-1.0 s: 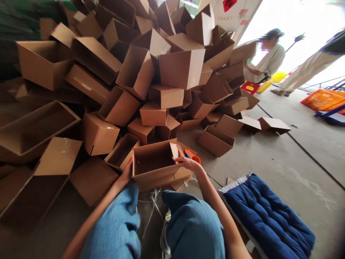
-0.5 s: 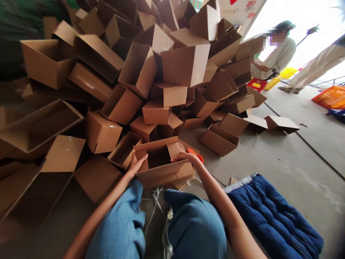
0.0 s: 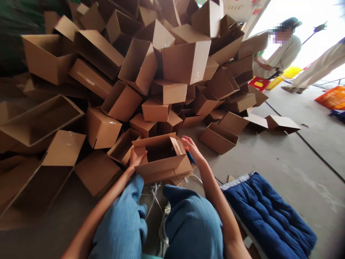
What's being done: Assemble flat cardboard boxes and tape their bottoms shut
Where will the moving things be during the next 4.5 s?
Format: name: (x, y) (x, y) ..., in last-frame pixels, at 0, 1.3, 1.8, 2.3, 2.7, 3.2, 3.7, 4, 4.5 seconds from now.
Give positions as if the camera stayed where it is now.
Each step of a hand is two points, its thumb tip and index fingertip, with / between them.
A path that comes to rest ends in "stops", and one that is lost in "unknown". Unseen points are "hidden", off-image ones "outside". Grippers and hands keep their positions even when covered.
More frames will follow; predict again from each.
right hand: (181, 139)/(180, 137) (158, 157)/(166, 155) (158, 152)/(162, 149) (160, 148)/(166, 132) (161, 164)/(156, 136) (161, 163)/(160, 141) (160, 164)/(160, 149) (195, 151)/(193, 147) (192, 160)/(191, 157)

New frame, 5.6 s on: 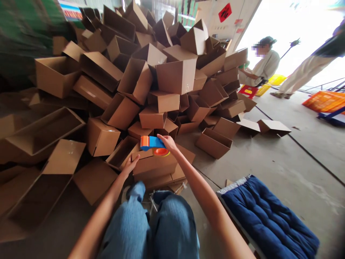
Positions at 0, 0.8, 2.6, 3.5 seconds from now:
orange and blue tape dispenser: (154, 145) (152, 154) (154, 155) (158, 152)
left hand: (139, 155)/(138, 153) (137, 156)/(141, 161) (117, 165)/(117, 164) (114, 163)/(111, 167)
right hand: (157, 134)/(163, 143) (153, 144)/(158, 152) (154, 145)/(160, 152) (156, 143)/(162, 147)

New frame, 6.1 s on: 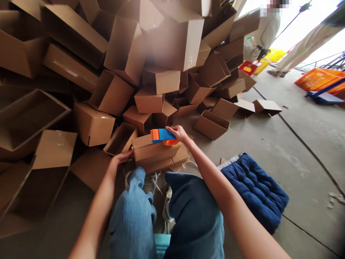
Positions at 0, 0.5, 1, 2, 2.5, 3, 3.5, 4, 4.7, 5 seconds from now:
long brown cardboard box: (154, 152) (155, 150) (156, 150) (158, 148) (157, 146) (155, 148) (156, 147) (156, 148) (158, 147) (158, 146)
orange and blue tape dispenser: (164, 136) (164, 136) (164, 137) (164, 138) (193, 129) (193, 132) (193, 134) (183, 138) stops
right hand: (166, 125)/(176, 133) (165, 125)/(175, 133) (166, 126)/(176, 134) (163, 129)/(168, 134) (191, 121)/(197, 127) unknown

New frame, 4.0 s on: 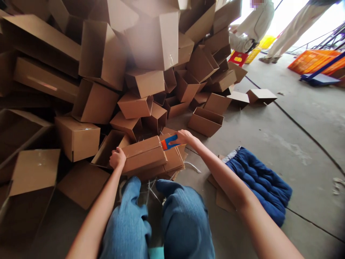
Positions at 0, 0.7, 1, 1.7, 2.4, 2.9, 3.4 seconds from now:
left hand: (117, 148)/(117, 153) (121, 146)/(120, 150) (121, 145)/(120, 149) (121, 145)/(120, 149) (121, 146)/(121, 151) (122, 144)/(121, 149) (125, 151)/(120, 155)
right hand: (169, 144)/(177, 139) (171, 144)/(176, 139) (171, 143)/(175, 138) (168, 141)/(173, 135) (169, 145)/(170, 145) (171, 155)/(168, 155) (161, 148)/(162, 144)

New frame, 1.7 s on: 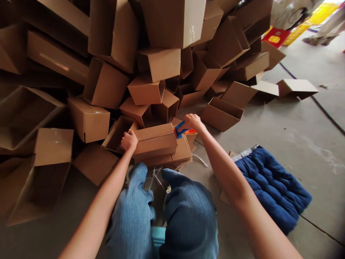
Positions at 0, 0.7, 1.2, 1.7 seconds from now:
orange and blue tape dispenser: (183, 130) (184, 138) (183, 139) hidden
left hand: (129, 131)/(129, 135) (129, 132)/(129, 137) (131, 130)/(129, 135) (133, 138)/(128, 140)
right hand: (178, 131)/(184, 125) (178, 136)/(179, 136) (179, 146)/(176, 145) (170, 138)/(171, 134)

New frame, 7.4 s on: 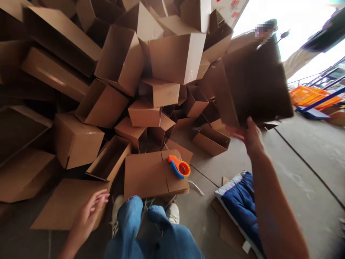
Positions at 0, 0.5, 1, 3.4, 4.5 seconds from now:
long brown cardboard box: (252, 83) (230, 151) stops
orange and blue tape dispenser: (179, 167) (179, 167) (179, 164) (173, 158) (173, 158)
taped brown cardboard box: (78, 141) (78, 141) (78, 141) (197, 142) (199, 90)
left hand: (104, 197)/(107, 192) (91, 178)/(84, 177) unknown
right hand: (248, 118)/(236, 119) (174, 154)/(172, 153) (173, 164)/(174, 156) (214, 158)/(204, 154) (186, 132)/(196, 126)

